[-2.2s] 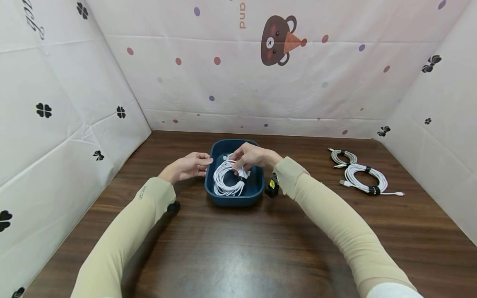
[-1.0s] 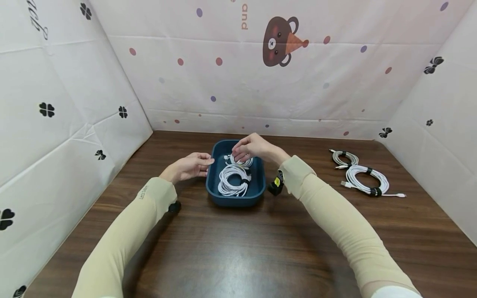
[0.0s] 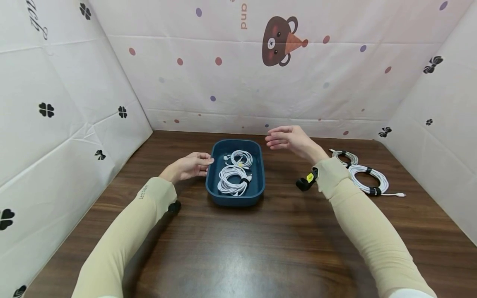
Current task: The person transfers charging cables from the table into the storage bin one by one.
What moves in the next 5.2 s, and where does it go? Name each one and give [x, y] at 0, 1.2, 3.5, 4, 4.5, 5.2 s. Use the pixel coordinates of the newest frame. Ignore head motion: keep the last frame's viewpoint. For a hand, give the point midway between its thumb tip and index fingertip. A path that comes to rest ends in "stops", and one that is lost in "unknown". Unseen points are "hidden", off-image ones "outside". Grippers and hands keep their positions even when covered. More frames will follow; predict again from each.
right hand: [271, 133] [327, 132] unknown

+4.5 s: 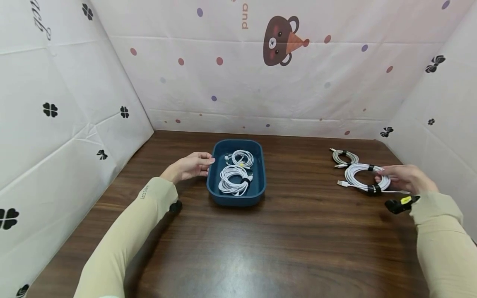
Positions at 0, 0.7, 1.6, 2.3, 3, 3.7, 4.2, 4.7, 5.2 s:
large coiled white cable with two black straps: [367, 178] [363, 177] [349, 170] [343, 168] [338, 164] [330, 164] [327, 162] [325, 161] [323, 161]
right hand: [382, 173] [378, 171] [364, 165] [358, 163] [352, 159] [345, 157] [340, 156] [338, 155] [336, 153]

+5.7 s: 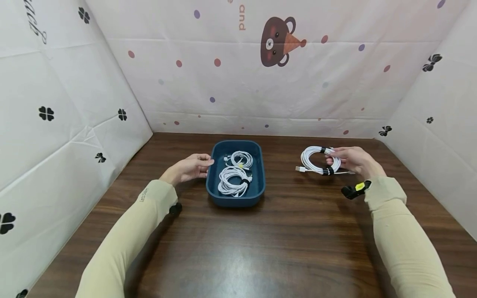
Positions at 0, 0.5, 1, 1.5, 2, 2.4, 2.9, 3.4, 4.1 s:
large coiled white cable with two black straps: [320, 160] [319, 160] [315, 158] [313, 158] [310, 158] [307, 158] [304, 157] [301, 155] [296, 154]
right hand: [334, 153] [332, 152] [328, 150] [325, 150] [322, 150] [319, 149] [316, 148] [313, 147] [307, 146]

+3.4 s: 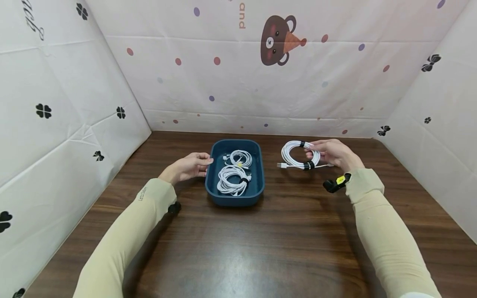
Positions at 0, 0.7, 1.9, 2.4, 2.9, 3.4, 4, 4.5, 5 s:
large coiled white cable with two black straps: [300, 155] [296, 153] [287, 152] [282, 151] [278, 150] [272, 149] [262, 151] [254, 153] [249, 154]
right hand: [312, 146] [307, 145] [298, 143] [293, 142] [288, 141] [282, 140] [272, 140] [263, 142] [257, 142]

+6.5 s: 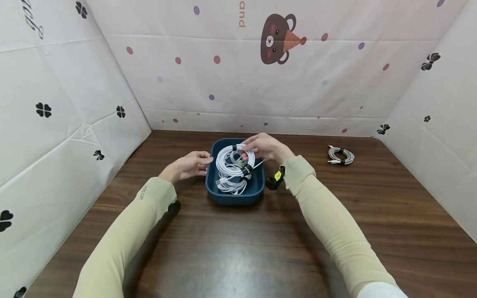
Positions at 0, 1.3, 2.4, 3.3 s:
right hand: [242, 147] [236, 149] [272, 134] [305, 131]

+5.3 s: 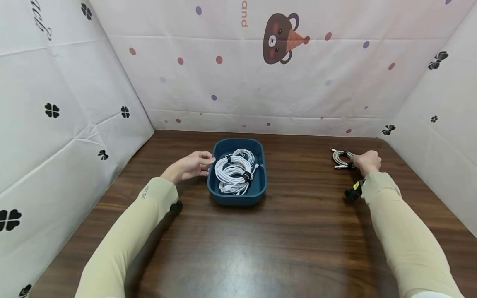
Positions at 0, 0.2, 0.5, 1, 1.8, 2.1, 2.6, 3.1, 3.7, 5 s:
small coiled beige cable: [344, 158] [345, 158] [346, 158] [346, 158] [343, 156] [338, 155] [332, 153] [326, 151] [321, 149] [310, 148]
right hand: [363, 160] [361, 160] [358, 158] [358, 158] [354, 156] [349, 154] [343, 152] [336, 149] [331, 147] [320, 146]

